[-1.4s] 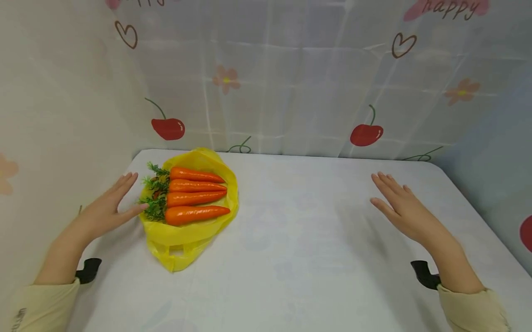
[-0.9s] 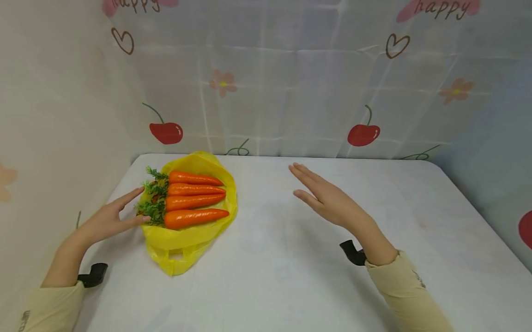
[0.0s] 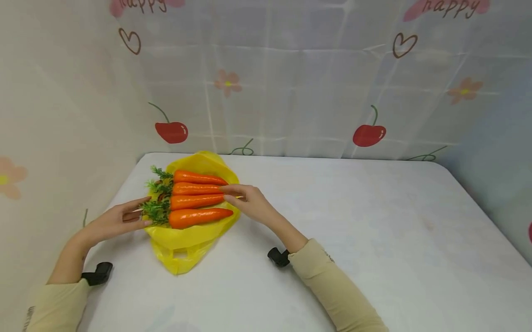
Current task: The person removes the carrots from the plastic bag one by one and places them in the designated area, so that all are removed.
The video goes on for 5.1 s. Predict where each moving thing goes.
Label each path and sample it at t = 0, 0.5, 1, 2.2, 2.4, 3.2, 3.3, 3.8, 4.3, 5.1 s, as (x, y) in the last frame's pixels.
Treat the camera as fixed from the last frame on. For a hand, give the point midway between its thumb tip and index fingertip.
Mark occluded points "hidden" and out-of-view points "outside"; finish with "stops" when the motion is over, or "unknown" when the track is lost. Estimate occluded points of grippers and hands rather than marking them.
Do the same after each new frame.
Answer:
orange carrot with green top: (198, 217) (198, 217) (198, 216) (198, 213) (199, 212) (212, 199) (218, 195) (261, 176) (280, 173) (277, 180)
right hand: (224, 195) (219, 205) (223, 212) (224, 204) (226, 203) (243, 192) (250, 189) (287, 174) (306, 172) (302, 178)

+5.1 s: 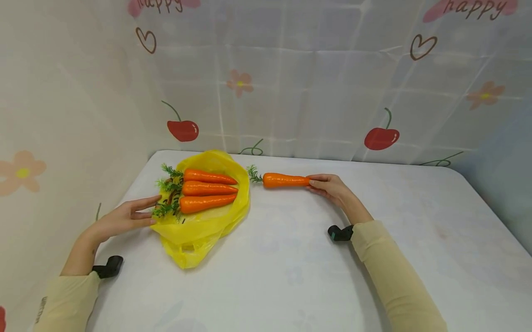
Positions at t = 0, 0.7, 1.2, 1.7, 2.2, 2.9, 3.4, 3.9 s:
right hand: (312, 180) (312, 180) (313, 179) (317, 175) (305, 156) (223, 173) (222, 175) (219, 181)

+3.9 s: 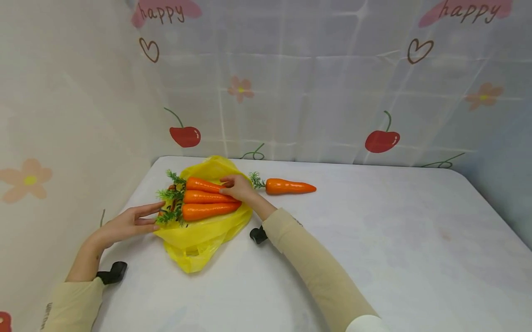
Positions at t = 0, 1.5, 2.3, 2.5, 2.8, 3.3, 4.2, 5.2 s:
orange carrot with green top: (210, 186) (209, 186) (208, 186) (212, 188) (216, 189) (229, 191) (277, 186) (292, 196)
right hand: (221, 186) (222, 186) (228, 186) (233, 188) (239, 189) (254, 191) (300, 189) (315, 198)

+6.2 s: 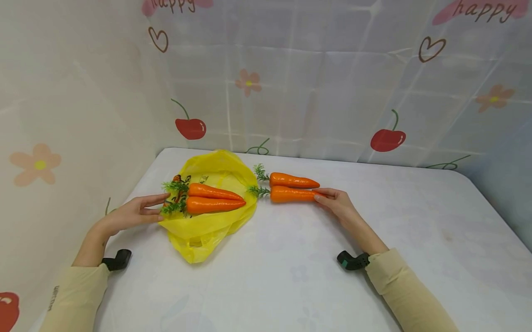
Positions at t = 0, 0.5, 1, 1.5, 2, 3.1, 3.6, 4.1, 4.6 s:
right hand: (317, 193) (320, 191) (332, 184) (317, 166) (258, 171) (226, 193) (225, 192) (226, 189) (228, 188)

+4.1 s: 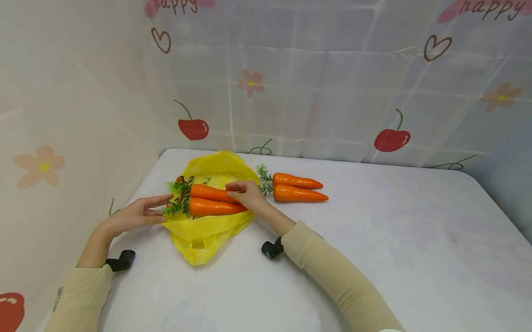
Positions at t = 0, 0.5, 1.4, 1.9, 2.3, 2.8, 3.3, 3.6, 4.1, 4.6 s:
orange carrot with green top: (217, 194) (218, 192) (240, 197) (248, 201) (259, 203) (280, 202) (301, 201) (304, 207) (301, 209) (301, 210)
right hand: (228, 190) (231, 189) (253, 193) (267, 198) (280, 198) (304, 199) (325, 200) (328, 203) (323, 205) (323, 207)

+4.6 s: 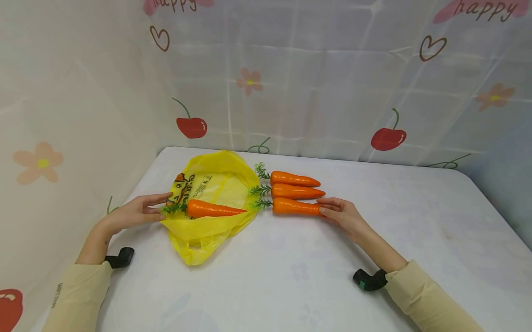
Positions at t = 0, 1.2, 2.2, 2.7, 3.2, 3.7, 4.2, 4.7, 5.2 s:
right hand: (321, 204) (324, 199) (230, 197) (208, 206) (210, 202) (209, 207) (207, 211) stops

